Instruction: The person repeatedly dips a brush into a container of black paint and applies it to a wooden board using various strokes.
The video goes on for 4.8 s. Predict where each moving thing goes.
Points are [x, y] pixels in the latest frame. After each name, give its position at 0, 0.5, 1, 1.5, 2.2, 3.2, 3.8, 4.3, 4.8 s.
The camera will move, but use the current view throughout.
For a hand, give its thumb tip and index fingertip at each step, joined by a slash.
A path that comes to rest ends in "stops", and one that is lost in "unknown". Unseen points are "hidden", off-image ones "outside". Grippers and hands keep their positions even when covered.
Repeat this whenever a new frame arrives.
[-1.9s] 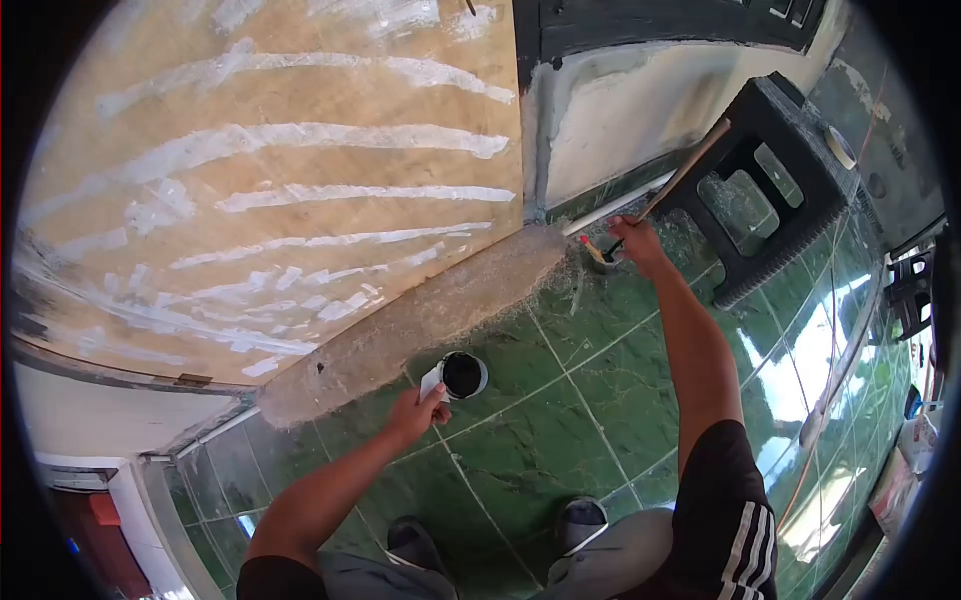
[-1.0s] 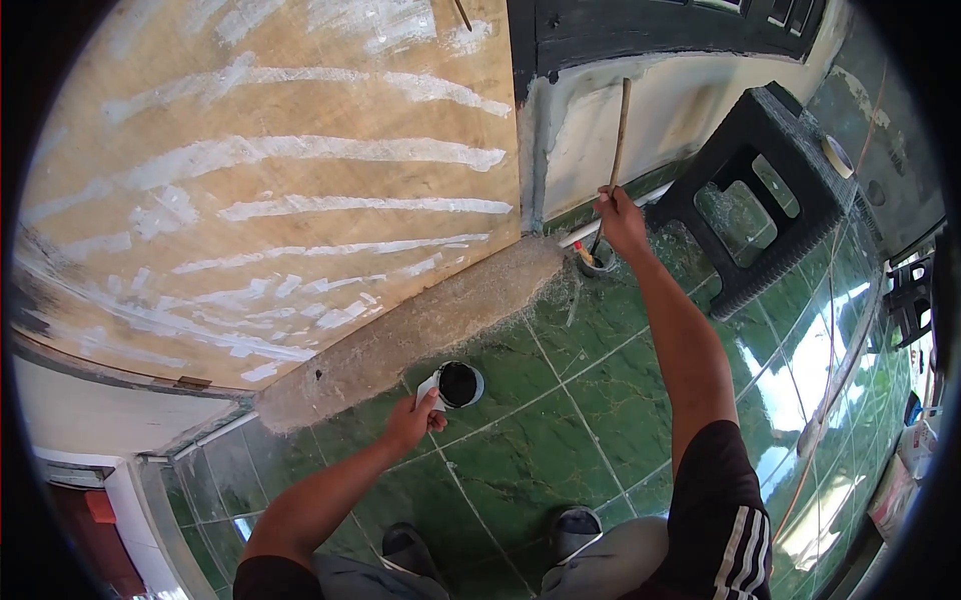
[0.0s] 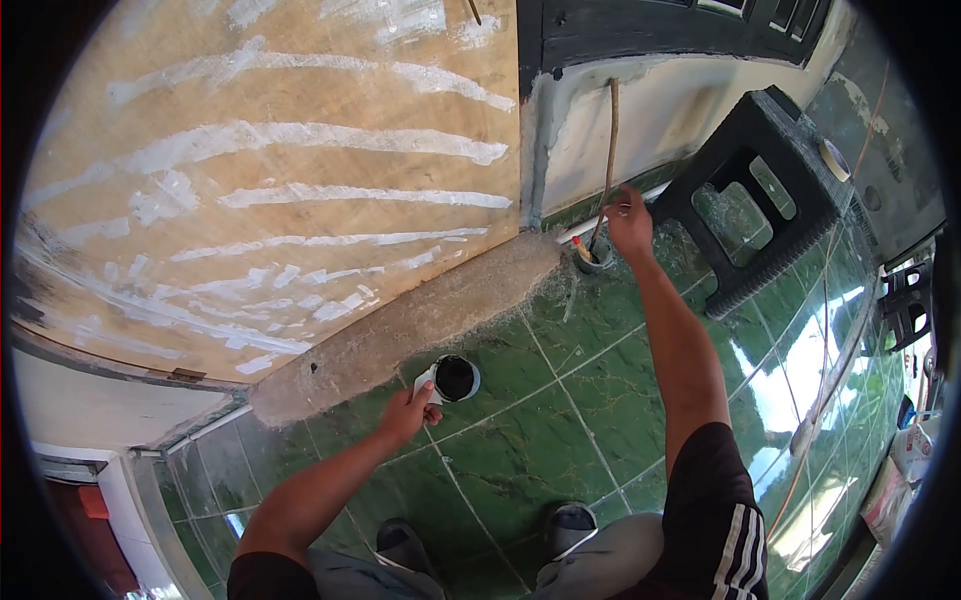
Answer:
paintbrush with red-tipped handle: [583, 250] [587, 248] [614, 241] [611, 243] [590, 263] [626, 254] [622, 256] [628, 259] [633, 255]
long wooden stick: [610, 168] [608, 168] [608, 168] [630, 180] [623, 176] [621, 173] [611, 176] stops
small open can: [593, 256] [593, 256] [593, 256] [602, 247] [579, 265] [613, 265] stops
right hand: [605, 207]/[622, 186] [581, 246]/[590, 242] [622, 237]/[625, 232] [616, 242]/[618, 235] [591, 264]/[591, 257] [624, 256]/[624, 255] [617, 254]/[621, 249] [623, 251]/[629, 259] [630, 244]/[636, 256]

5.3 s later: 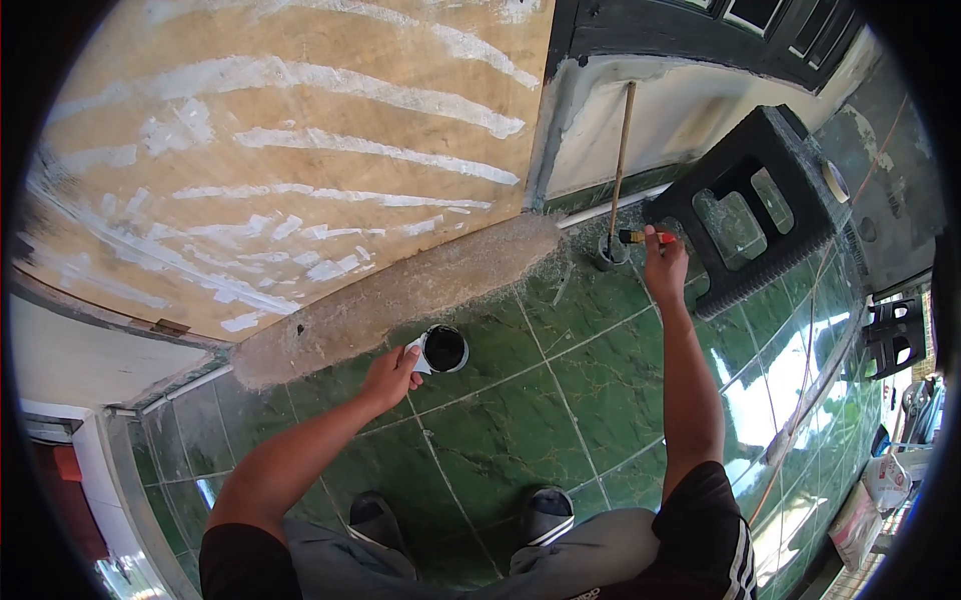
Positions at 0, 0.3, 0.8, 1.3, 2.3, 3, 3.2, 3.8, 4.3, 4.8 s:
white cup of black paint: [443, 349] [442, 349] [442, 349] [442, 351] [442, 350] [396, 350] [371, 361] [323, 383] [259, 397] [267, 368]
paintbrush with red-tipped handle: [643, 237] [634, 251] [629, 256] [634, 255] [651, 261] [401, 347] [375, 352] [271, 394] [218, 401] [229, 370]
left hand: [414, 348]/[418, 363] [410, 346]/[413, 365] [410, 348]/[409, 366] [413, 354]/[416, 368] [415, 355]/[420, 364] [365, 357]/[384, 356] [345, 372]/[367, 367] [295, 408]/[315, 380] [238, 420]/[259, 390] [246, 393]/[264, 367]
right hand: [648, 231]/[650, 234] [633, 249]/[635, 249] [628, 253]/[630, 253] [635, 254]/[636, 253] [680, 268]/[667, 266] [397, 352]/[408, 343] [375, 362]/[379, 353] [272, 404]/[273, 392] [216, 413]/[221, 400] [226, 380]/[231, 368]

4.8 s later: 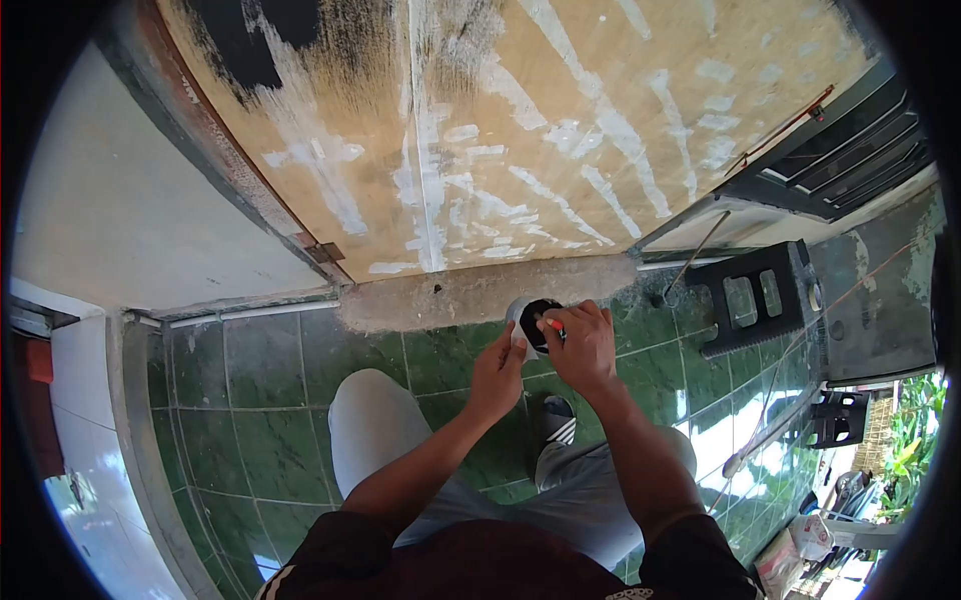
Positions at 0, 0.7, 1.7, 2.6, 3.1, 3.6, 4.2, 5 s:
white cup of black paint: [536, 324] [534, 315] [547, 319] [537, 292] [517, 278] [485, 287] [470, 279] [444, 281]
paintbrush with red-tipped handle: [550, 322] [564, 315] [568, 328] [599, 303] [585, 294] [575, 286] [615, 252] outside
left hand: [518, 340]/[512, 322] [515, 330]/[523, 326] [524, 336]/[526, 318] [507, 301]/[518, 303] [482, 289]/[496, 298] [446, 294]/[461, 303] [426, 282]/[441, 289] [402, 289]/[418, 297]
right hand: [544, 329]/[549, 321] [564, 315]/[570, 313] [564, 326]/[571, 324] [613, 306]/[618, 303] [623, 292]/[612, 292] [620, 264]/[607, 267] [643, 237]/[649, 235] unknown

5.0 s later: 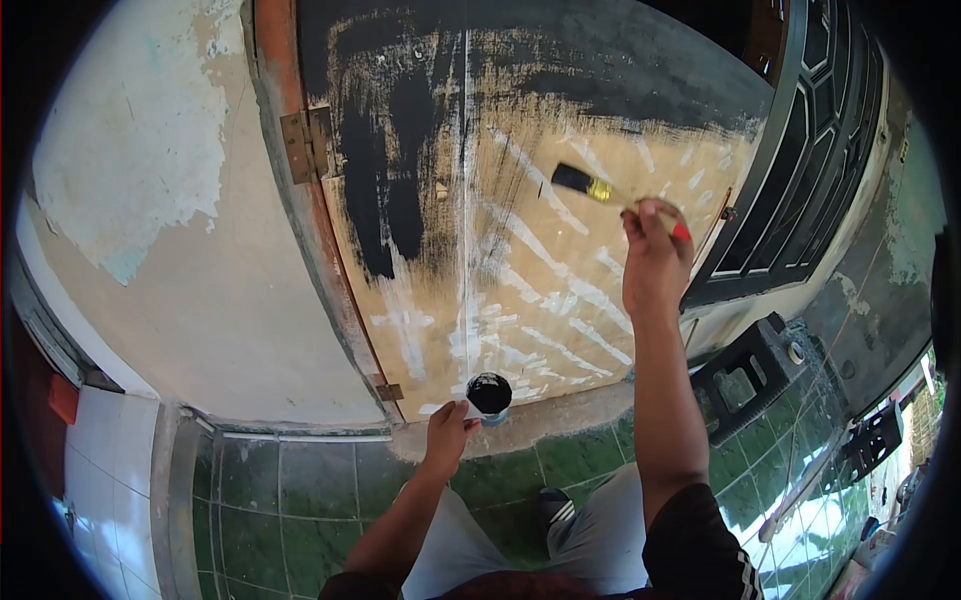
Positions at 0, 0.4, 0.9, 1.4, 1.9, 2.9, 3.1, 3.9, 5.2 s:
white cup of black paint: [488, 397] [480, 407] [475, 420] [480, 434] [486, 431] [488, 437] [486, 441] [491, 444] [502, 444]
paintbrush with red-tipped handle: [619, 198] [621, 116] [604, 147] [699, 127] [446, 105] [511, 50] [692, 91] [695, 93] [646, 141]
left hand: [463, 402]/[472, 409] [455, 412]/[465, 415] [452, 426]/[462, 429] [459, 439]/[467, 442] [463, 436]/[474, 439] [465, 443]/[475, 446] [464, 447]/[472, 450] [469, 448]/[477, 453] [478, 446]/[484, 450]
right hand: [650, 206]/[648, 200] [635, 116]/[634, 112] [583, 129]/[586, 117] [705, 131]/[707, 129] [439, 106]/[441, 93] [517, 51]/[516, 46] [692, 92]/[697, 90] [699, 95]/[698, 94] [651, 151]/[650, 136]

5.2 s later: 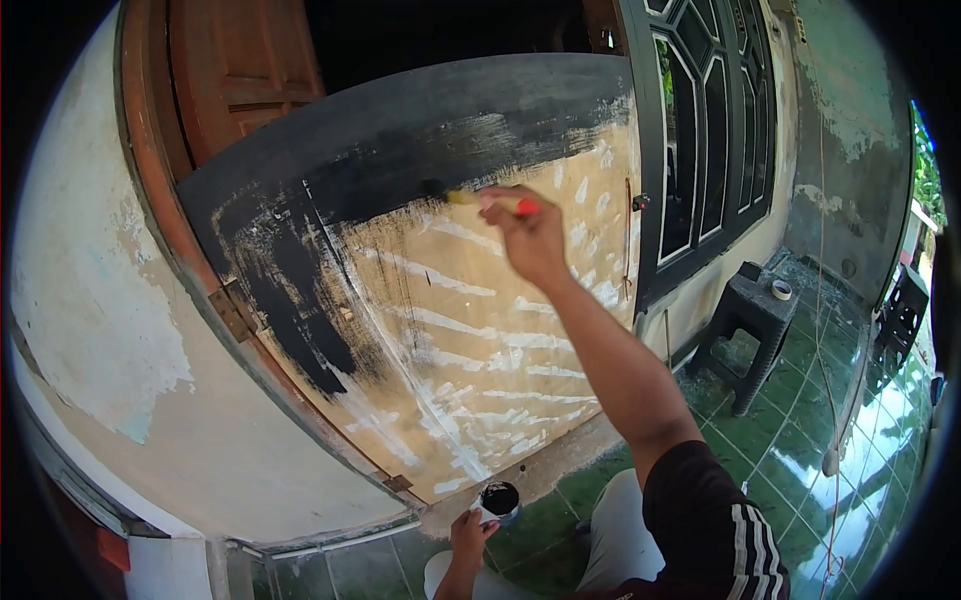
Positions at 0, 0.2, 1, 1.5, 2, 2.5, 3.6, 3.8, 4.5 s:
paintbrush with red-tipped handle: [480, 199] [575, 155] [601, 129] [445, 174] [583, 114] [493, 130] [582, 110] [433, 151] [370, 171]
right hand: [489, 206]/[483, 192] [582, 160]/[578, 150] [607, 124]/[602, 124] [438, 177]/[437, 163] [582, 117]/[586, 109] [506, 129]/[505, 123] [580, 113]/[582, 106] [432, 159]/[430, 152] [369, 176]/[368, 173]

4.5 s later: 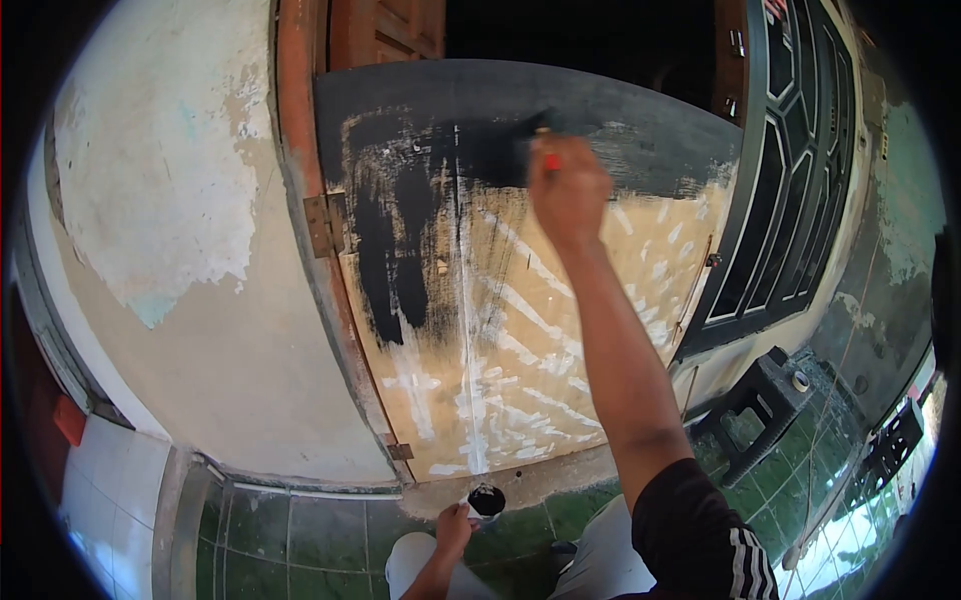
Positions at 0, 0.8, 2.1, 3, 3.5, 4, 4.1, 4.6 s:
white cup of black paint: [485, 502] [423, 434] [432, 418] [427, 404] [432, 405] [420, 402] [418, 406] [420, 447]
paintbrush with red-tipped handle: [545, 144] [504, 165] [445, 406] [484, 374] [498, 365] [492, 314] [484, 259] [400, 122]
left hand: [464, 504]/[472, 509] [379, 405]/[382, 424] [405, 397]/[405, 415] [393, 382]/[392, 403] [398, 383]/[397, 404] [382, 381]/[388, 400] [380, 388]/[387, 407] [388, 435]/[391, 452]
right hand: [543, 148]/[542, 144] [508, 174]/[507, 161] [441, 415]/[449, 409] [499, 362]/[496, 362] [515, 350]/[513, 352] [518, 304]/[513, 301] [510, 251]/[507, 249] [408, 114]/[412, 112]

